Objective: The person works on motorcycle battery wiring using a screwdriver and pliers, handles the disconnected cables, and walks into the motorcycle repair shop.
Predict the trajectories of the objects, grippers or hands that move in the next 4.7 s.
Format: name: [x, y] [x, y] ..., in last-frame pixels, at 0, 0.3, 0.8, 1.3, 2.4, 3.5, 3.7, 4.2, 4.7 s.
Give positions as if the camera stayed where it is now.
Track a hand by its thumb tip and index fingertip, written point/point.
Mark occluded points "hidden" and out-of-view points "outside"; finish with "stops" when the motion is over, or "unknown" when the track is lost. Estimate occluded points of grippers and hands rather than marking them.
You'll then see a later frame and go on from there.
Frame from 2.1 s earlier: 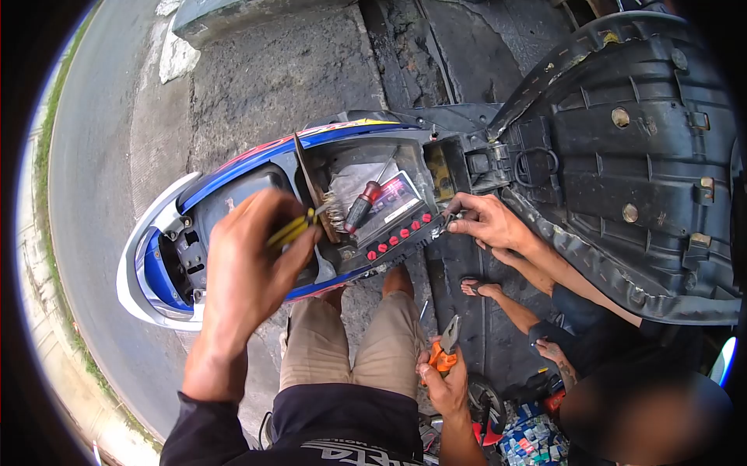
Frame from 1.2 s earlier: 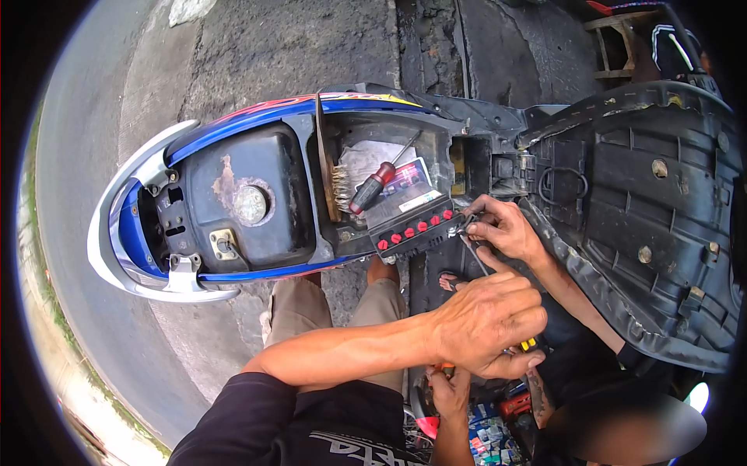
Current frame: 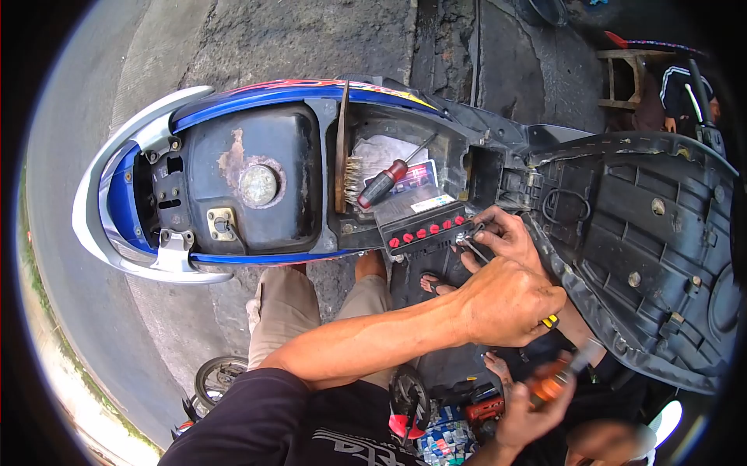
yellow-handled screwdriver: [519, 289] [527, 287] [534, 297] [526, 289] [499, 297] [510, 287] [526, 284] [536, 265] [529, 266]
orange-handled pliers: [558, 377] [561, 357] [599, 371] [592, 371] [592, 445] [587, 437] [567, 354] [595, 313] [553, 306]
left hand: [540, 321]/[538, 310] [536, 306]/[540, 295] [559, 317]/[557, 311] [551, 310]/[549, 296] [515, 326]/[517, 313] [527, 304]/[524, 298] [538, 292]/[542, 282] [549, 265]/[548, 258] [536, 283]/[537, 274]
right hand: [521, 385]/[563, 361] [538, 364]/[582, 333] [565, 375]/[608, 340] [559, 375]/[596, 340] [578, 429]/[615, 390] [537, 417]/[596, 389] [526, 369]/[565, 340] [567, 346]/[580, 324] [554, 361]/[569, 340]

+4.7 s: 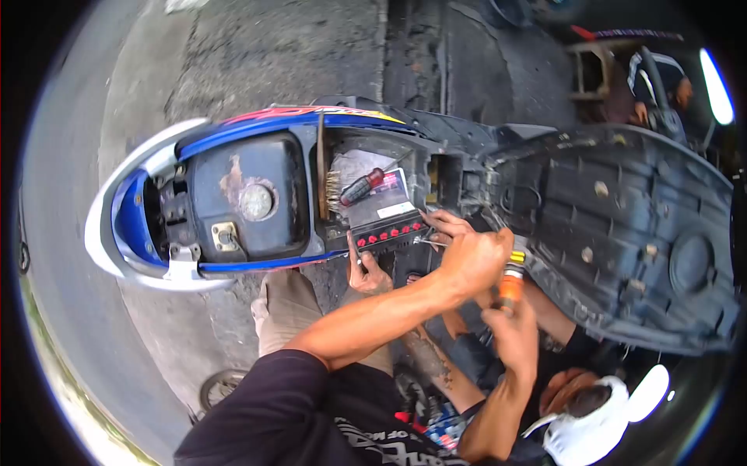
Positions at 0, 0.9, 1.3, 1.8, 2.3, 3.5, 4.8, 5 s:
yellow-handled screwdriver: [488, 252] [447, 309] [421, 306] [403, 285] [393, 276] [363, 254] [370, 254] [376, 252]
orange-handled pliers: [512, 283] [519, 336] [461, 354] [433, 348] [417, 314] [417, 280] stops
left hand: [496, 265]/[495, 257] [474, 346]/[465, 325] [432, 353]/[427, 320] [400, 307]/[401, 294] [392, 296]/[395, 275] [358, 263]/[361, 247] [363, 266]/[364, 252] [370, 262]/[372, 244]
right hand: [519, 331]/[532, 312] [489, 348]/[504, 331] [437, 365]/[449, 349] [416, 360]/[429, 346] [399, 333]/[409, 314] [404, 298]/[395, 285] [406, 294]/[396, 286] [408, 294]/[398, 284]

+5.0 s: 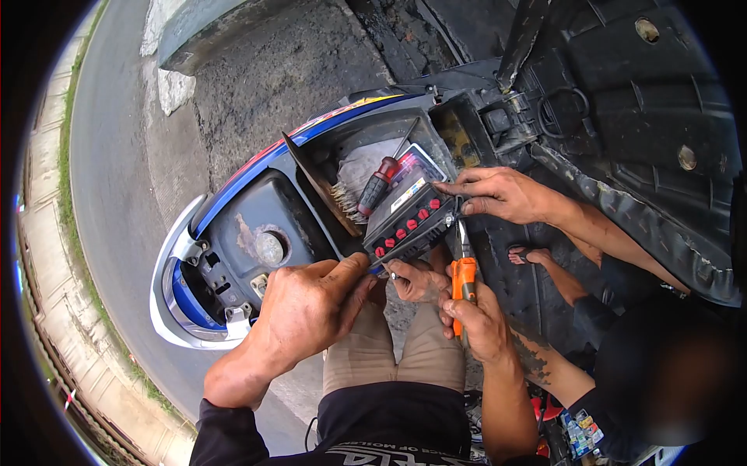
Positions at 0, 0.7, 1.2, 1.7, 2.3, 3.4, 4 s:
yellow-handled screwdriver: [371, 269] [346, 199] [347, 187] [331, 218] [359, 213] [358, 218] [355, 223]
left hand: [368, 283]/[362, 261] [354, 210]/[353, 203] [350, 197]/[351, 195] [333, 228]/[334, 218] [360, 209]/[359, 200] [368, 226]/[361, 224] [364, 232]/[360, 228]
right hand: [453, 301]/[445, 288] [452, 299]/[444, 278] [449, 300]/[442, 275] [455, 306]/[449, 273] [456, 306]/[449, 286] [460, 316]/[449, 279] [462, 312]/[451, 272]

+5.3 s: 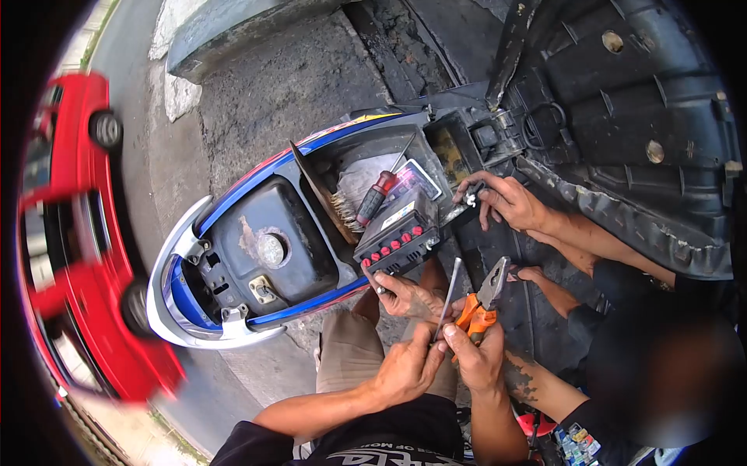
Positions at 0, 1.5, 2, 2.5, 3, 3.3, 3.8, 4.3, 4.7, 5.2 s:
yellow-handled screwdriver: [438, 331] [470, 231] [457, 225] [463, 227] [461, 230] [460, 237] [457, 235] [454, 233] [457, 228] [461, 236]
orange-handled pliers: [479, 310] [506, 289] [503, 277] [504, 287] [518, 273] [508, 267] [509, 250] [494, 277] [500, 275] [514, 268]
black battery cable with metal terminal: [472, 193] [487, 208] [485, 220] [482, 213] [481, 217] [480, 215] [475, 218] [468, 219] [471, 219] [479, 220]
left hand: [443, 344]/[437, 335] [479, 214]/[484, 218] [479, 229]/[476, 224] [478, 221]/[482, 223] [478, 228]/[481, 236] [471, 228]/[476, 225] [474, 233]/[475, 231] [462, 228]/[472, 231] [467, 214]/[476, 233] [474, 230]/[483, 232]
right hand: [452, 327]/[459, 305] [496, 306]/[495, 290] [503, 293]/[525, 255] [498, 303]/[517, 272] [517, 290]/[532, 253] [513, 282]/[528, 237] [516, 260]/[515, 215] [479, 301]/[492, 261] [491, 292]/[502, 251] [511, 289]/[517, 244]

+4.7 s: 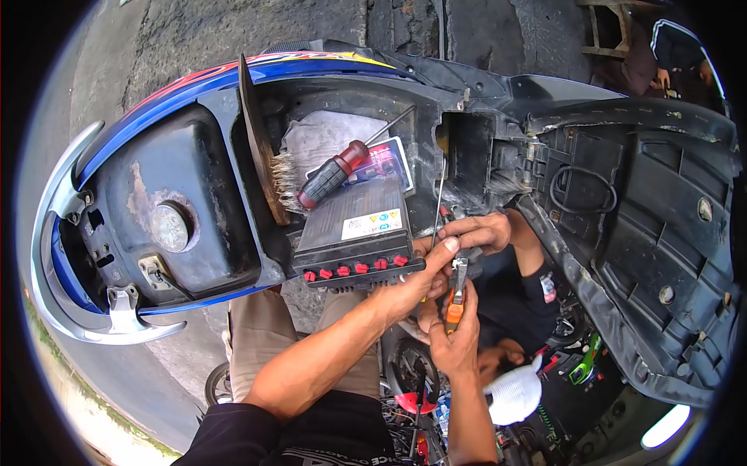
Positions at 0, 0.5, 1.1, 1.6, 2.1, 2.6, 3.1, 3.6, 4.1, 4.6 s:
yellow-handled screwdriver: [432, 250] [431, 257] [421, 321] [413, 366] [442, 343] [455, 345] [445, 359] [460, 347] [473, 348] [461, 342]
orange-handled pliers: [455, 305] [477, 308] [446, 347] [451, 385] [413, 376] [426, 404] [424, 386] [416, 381] [441, 425] [452, 399]
left hand: [455, 241]/[451, 261] [453, 260]/[455, 258] [425, 321]/[439, 327] [412, 381]/[441, 369] [434, 364]/[450, 353] [452, 355]/[465, 350] [444, 368]/[456, 366] [458, 362]/[469, 357] [472, 361]/[484, 354] [458, 359]/[470, 355]
right hand: [440, 320]/[464, 279] [471, 331]/[487, 282] [418, 354]/[430, 334] [429, 391]/[444, 370] [395, 387]/[410, 363] [406, 401]/[424, 387] [405, 383]/[424, 375] [396, 383]/[413, 366] [408, 403]/[427, 389] [432, 396]/[452, 382]

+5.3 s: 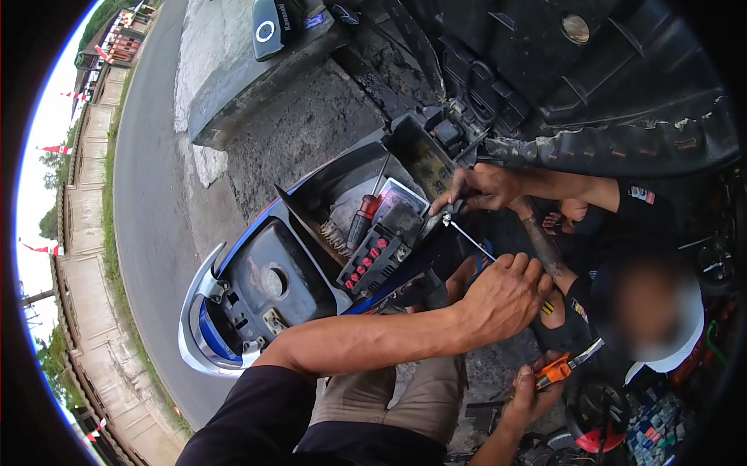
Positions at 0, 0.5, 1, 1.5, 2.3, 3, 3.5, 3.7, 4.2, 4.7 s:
yellow-handled screwdriver: [514, 277] [520, 277] [507, 262] [521, 291] [554, 355] [430, 241] [397, 231] [393, 214] [438, 205] [430, 219]
orange-handled pliers: [559, 368] [558, 357] [524, 326] [558, 339] [548, 324] [513, 317] [481, 312] [455, 299] [425, 268] [435, 266]
left hand: [534, 296]/[530, 281] [537, 298]/[536, 281] [526, 275]/[521, 263] [537, 312]/[534, 296] [568, 368]/[560, 360] [454, 231]/[438, 222] [414, 237]/[415, 237] [412, 227]/[398, 231] [442, 225]/[432, 217] [423, 240]/[434, 221]
right hand: [525, 372]/[549, 352] [529, 360]/[551, 342] [521, 343]/[530, 320] [533, 355]/[545, 337] [548, 330]/[569, 317] [494, 340]/[505, 305] [464, 341]/[474, 308] [444, 328]/[451, 291] [419, 307]/[414, 270] [426, 318]/[410, 268]

